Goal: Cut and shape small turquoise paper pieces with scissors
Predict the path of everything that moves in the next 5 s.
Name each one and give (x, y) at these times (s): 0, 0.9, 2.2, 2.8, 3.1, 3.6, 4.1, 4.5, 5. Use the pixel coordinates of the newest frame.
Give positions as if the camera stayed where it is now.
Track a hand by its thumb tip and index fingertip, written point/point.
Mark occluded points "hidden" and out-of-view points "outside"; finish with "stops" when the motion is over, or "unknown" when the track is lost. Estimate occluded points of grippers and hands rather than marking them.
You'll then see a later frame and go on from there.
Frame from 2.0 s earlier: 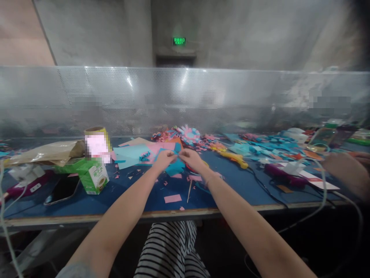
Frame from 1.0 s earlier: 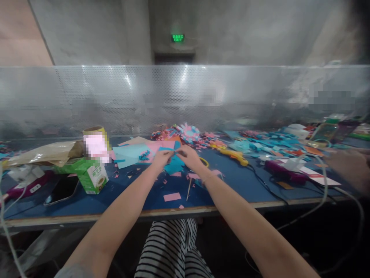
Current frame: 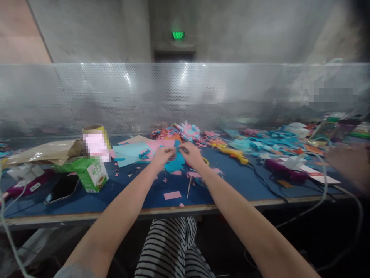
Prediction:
left hand: (178, 150)/(176, 151) (181, 154)/(178, 152) (175, 149)/(173, 153) (177, 151)/(175, 154) (178, 151)/(176, 157) (179, 151)/(174, 159) (180, 154)/(175, 158) (180, 149)/(176, 158) (176, 147)/(174, 152)
right hand: (181, 150)/(178, 149) (181, 149)/(178, 150) (180, 151)/(177, 149) (179, 151)/(179, 152) (179, 152)/(178, 152) (179, 152)/(179, 152) (178, 148)/(181, 156) (177, 149)/(181, 156) (177, 153)/(177, 150)

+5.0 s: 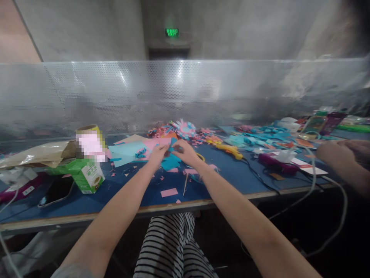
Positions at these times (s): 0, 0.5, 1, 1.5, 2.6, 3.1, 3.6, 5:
left hand: (171, 145)/(169, 150) (173, 149)/(169, 148) (175, 150)/(172, 149) (176, 152)/(174, 148) (175, 148)/(172, 156) (174, 148)/(172, 154) (177, 150)/(175, 156) (173, 147)/(173, 149)

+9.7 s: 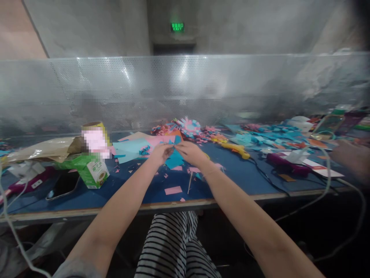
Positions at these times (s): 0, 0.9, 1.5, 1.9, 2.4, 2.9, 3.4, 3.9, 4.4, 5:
right hand: (177, 150)/(173, 149) (179, 145)/(179, 151) (180, 145)/(179, 147) (180, 144)/(178, 145) (179, 144)/(177, 145) (180, 146)/(181, 145) (180, 145)/(177, 144) (180, 145)/(176, 146) (180, 146)/(176, 147) (179, 148)/(174, 149)

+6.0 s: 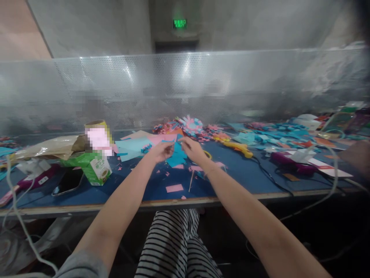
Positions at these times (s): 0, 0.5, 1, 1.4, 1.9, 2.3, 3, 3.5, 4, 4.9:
narrow turquoise paper strip: (169, 142) (158, 143) (144, 141) (146, 142) hidden hidden hidden hidden hidden hidden
turquoise paper sheet: (176, 154) (176, 154) (170, 150) (170, 150) (176, 149) (175, 148) stops
left hand: (174, 144)/(172, 144) (163, 138)/(161, 138) (146, 145)/(143, 146) (148, 144)/(147, 143) (176, 146)/(171, 149) (171, 143)/(169, 144) (175, 144)/(173, 141) (173, 142)/(173, 140) (171, 141)/(168, 142) (173, 143)/(171, 139)
right hand: (182, 145)/(177, 143) (183, 146)/(178, 147) (178, 161)/(180, 157) (180, 152)/(181, 151) (182, 145)/(182, 141) (181, 143)/(180, 139) (177, 144)/(176, 141) (180, 141)/(178, 140) (180, 145)/(178, 141) (179, 146)/(178, 145)

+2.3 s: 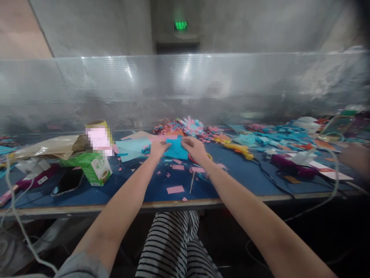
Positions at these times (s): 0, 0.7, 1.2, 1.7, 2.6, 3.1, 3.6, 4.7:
right hand: (182, 145)/(181, 140) (178, 145)/(177, 142) (181, 142)/(179, 141) (181, 146)/(179, 142) (180, 147)/(179, 146) (180, 147)/(178, 137) (177, 151)/(171, 139) (179, 143)/(180, 142)

